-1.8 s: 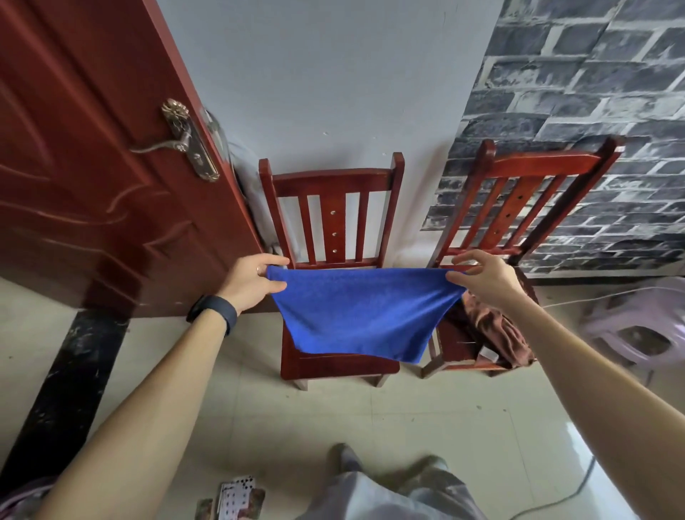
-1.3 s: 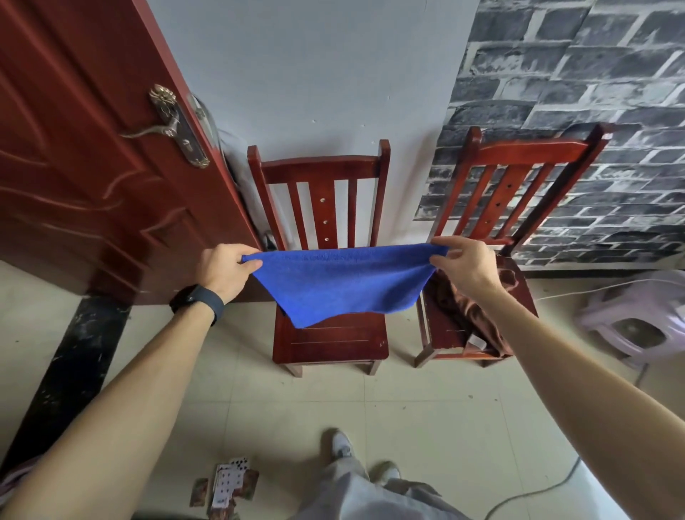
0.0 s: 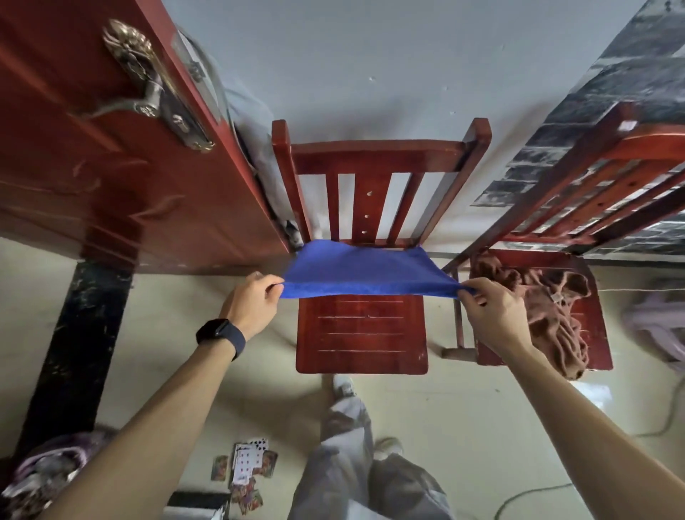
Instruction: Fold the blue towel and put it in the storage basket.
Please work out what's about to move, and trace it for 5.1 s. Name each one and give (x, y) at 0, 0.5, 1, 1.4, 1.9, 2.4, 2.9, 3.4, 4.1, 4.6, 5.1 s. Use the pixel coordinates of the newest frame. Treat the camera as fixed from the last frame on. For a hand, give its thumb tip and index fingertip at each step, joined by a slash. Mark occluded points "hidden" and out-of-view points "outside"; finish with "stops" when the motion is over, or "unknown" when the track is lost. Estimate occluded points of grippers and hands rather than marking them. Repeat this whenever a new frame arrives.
blue towel: (366, 270) (365, 360) (360, 316) (359, 316) (360, 317) (361, 316) (361, 319) (360, 316) (362, 317) (364, 399) (376, 376)
left hand: (275, 288)/(281, 285) (278, 307)/(281, 315) (303, 262)/(305, 263) (303, 343)/(296, 339) (306, 374)/(305, 377) (305, 369)/(303, 373) (296, 330)/(299, 331) (305, 360)/(300, 366) (304, 360)/(296, 364) (280, 350)/(279, 348) (273, 369)/(272, 365)
right hand: (463, 294)/(462, 288) (459, 311)/(459, 312) (421, 270)/(420, 268) (413, 355)/(420, 356) (410, 377)/(412, 381) (418, 374)/(421, 375) (433, 347)/(431, 347) (417, 372)/(420, 373) (425, 372)/(428, 372) (457, 384)/(458, 362) (473, 387)/(476, 382)

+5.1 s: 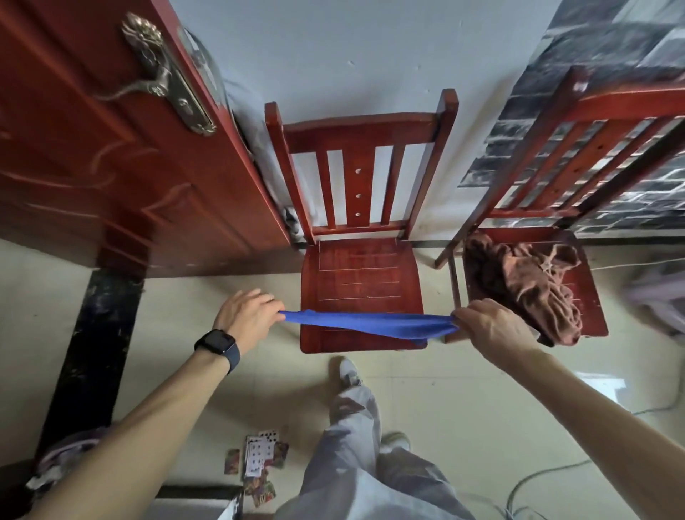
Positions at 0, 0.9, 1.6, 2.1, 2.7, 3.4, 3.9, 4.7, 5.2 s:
blue towel: (369, 324) (360, 233) (361, 313) (362, 309) (359, 305) (361, 317) stops
left hand: (275, 324)/(274, 319) (274, 259)/(271, 253) (303, 337)/(301, 336) (310, 289)/(308, 288) (302, 311)/(302, 308) (302, 338)/(302, 334) (310, 291)/(309, 290) (320, 294)/(310, 287) (338, 314)/(330, 294)
right hand: (460, 330)/(461, 324) (444, 253)/(443, 247) (426, 344)/(426, 342) (413, 286)/(412, 285) (416, 319)/(415, 315) (419, 337)/(419, 335) (415, 296)/(414, 294) (403, 304)/(409, 297) (383, 311)/(396, 292)

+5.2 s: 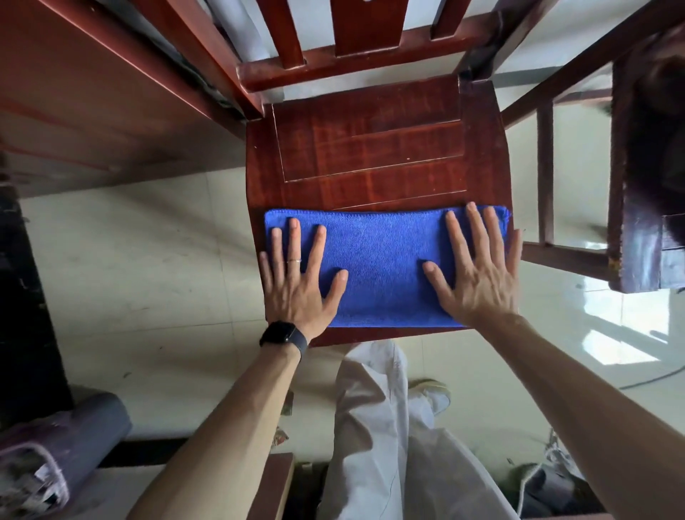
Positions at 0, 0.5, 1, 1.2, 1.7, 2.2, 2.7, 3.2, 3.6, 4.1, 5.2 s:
blue towel: (385, 268) (400, 229) (396, 226) (400, 243) (418, 354) (414, 284) (409, 260) (412, 257) (406, 258) (405, 260) hidden
left hand: (339, 273)/(317, 231) (385, 203)/(417, 152) (359, 335)/(355, 348) (361, 343)/(352, 349) (363, 448)/(357, 440) (350, 287)/(345, 280) (350, 213)/(344, 215) (385, 257)/(375, 214) (386, 269)/(373, 217) (355, 258)/(336, 244) unknown
right hand: (431, 261)/(458, 216) (443, 321)/(456, 299) (462, 319)/(462, 317) (463, 331)/(467, 331) (490, 454)/(473, 445) (479, 280)/(473, 273) (467, 207)/(466, 211) (440, 245)/(463, 217) (419, 259)/(440, 216) (450, 255)/(467, 249) unknown

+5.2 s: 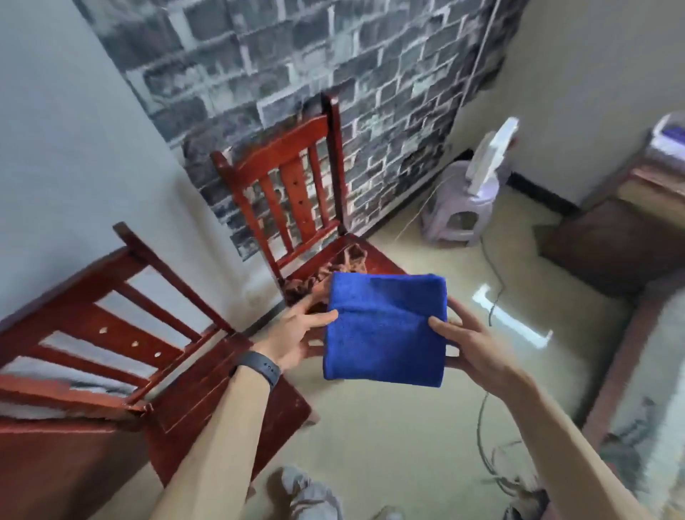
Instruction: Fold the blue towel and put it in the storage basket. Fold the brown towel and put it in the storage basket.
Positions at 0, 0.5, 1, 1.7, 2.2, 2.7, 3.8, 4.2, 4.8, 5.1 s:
blue towel: (385, 328) outside outside outside outside outside outside outside outside outside
left hand: (338, 316)/(342, 293) (672, 83)/(673, 52) outside outside outside outside outside outside outside outside
right hand: (429, 321)/(426, 293) outside outside outside outside outside outside outside outside outside

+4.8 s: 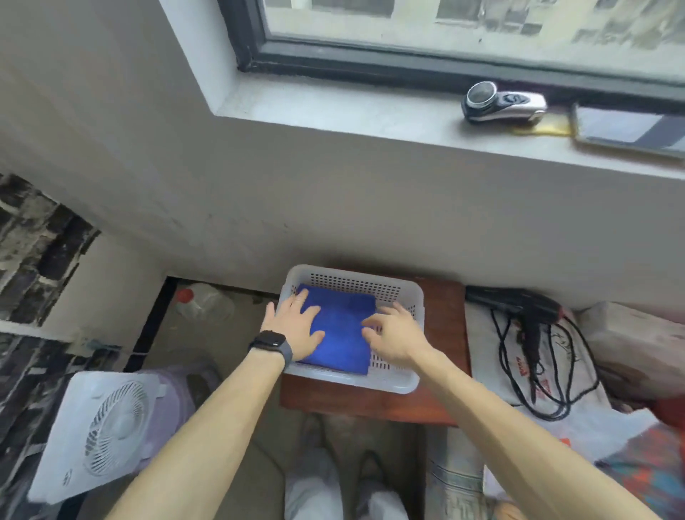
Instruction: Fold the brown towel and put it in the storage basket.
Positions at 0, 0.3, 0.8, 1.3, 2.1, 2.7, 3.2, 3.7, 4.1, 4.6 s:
left hand: (323, 328)/(317, 302) (250, 342)/(237, 310) outside unknown
right hand: (363, 328)/(361, 327) (344, 329)/(327, 317) outside unknown

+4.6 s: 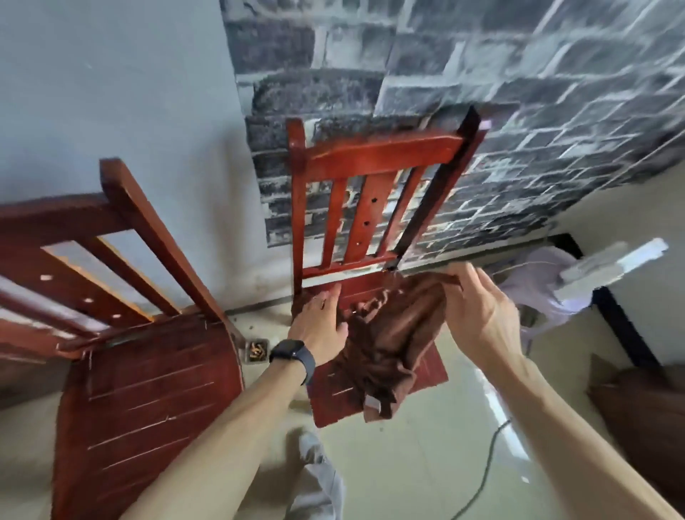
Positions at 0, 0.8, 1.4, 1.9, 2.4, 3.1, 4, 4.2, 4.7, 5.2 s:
brown towel: (398, 332) hidden hidden hidden hidden outside outside outside outside outside

